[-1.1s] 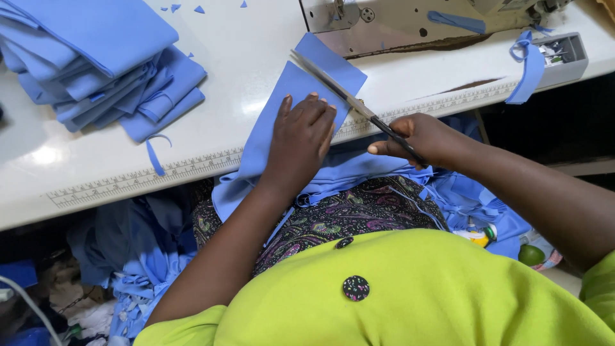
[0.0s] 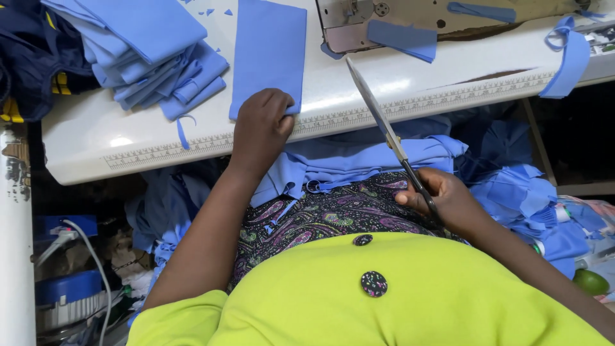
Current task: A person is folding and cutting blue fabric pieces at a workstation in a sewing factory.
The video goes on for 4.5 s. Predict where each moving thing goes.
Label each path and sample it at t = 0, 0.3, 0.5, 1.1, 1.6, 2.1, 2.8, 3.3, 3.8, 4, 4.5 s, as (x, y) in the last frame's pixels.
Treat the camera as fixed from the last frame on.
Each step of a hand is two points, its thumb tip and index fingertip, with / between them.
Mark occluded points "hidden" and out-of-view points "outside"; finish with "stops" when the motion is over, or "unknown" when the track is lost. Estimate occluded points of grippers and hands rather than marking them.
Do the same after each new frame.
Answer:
black-handled tailor scissors: (396, 147) (394, 157) (379, 157) (374, 162) (407, 151) (478, 100) (492, 109) stops
folded blue fabric rectangle: (269, 60) (320, 108) (306, 173) (302, 173) hidden hidden hidden hidden hidden hidden hidden
long blue fabric piece: (370, 161) (370, 161) (370, 161) (370, 161) (370, 161) (370, 161) (366, 194) (366, 194) (364, 159) (330, 173) (326, 177)
left hand: (286, 112)/(292, 106) (287, 126)/(289, 124) (298, 144)/(300, 143) (292, 136)/(294, 138) (228, 95)/(226, 83) (292, 165)/(293, 164) (333, 193)/(328, 181) (341, 211)/(342, 189) (279, 178)/(275, 177) (235, 179)/(245, 163) (240, 209)/(245, 202)
right hand: (396, 199)/(410, 201) (401, 201)/(437, 186) (391, 205)/(425, 183) (388, 204)/(408, 196) (403, 190)/(422, 195) (479, 101)/(492, 95) (425, 223)/(418, 215) (415, 195)/(410, 182) (465, 155)/(469, 159) (414, 209)/(414, 195) (423, 193)/(424, 193)

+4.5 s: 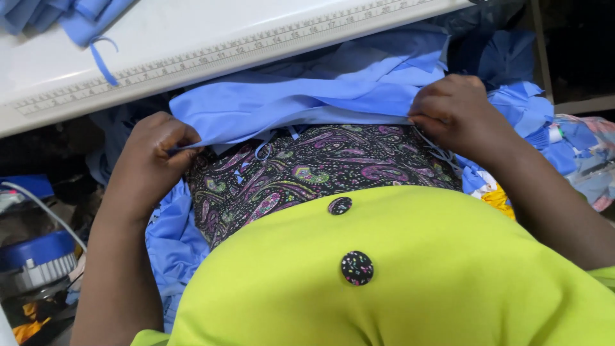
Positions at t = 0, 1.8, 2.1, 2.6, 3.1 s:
long blue fabric piece: (298, 108) (252, 57) (312, 51) (331, 86) (344, 74)
left hand: (193, 154)/(197, 145) (2, 45)/(9, 40) (247, 75)/(250, 78) (316, 77)/(328, 83) (308, 66)/(316, 14)
right hand: (412, 119)/(413, 119) outside (396, 45)/(384, 42) (349, 76)/(340, 68) (360, 49)/(365, 46)

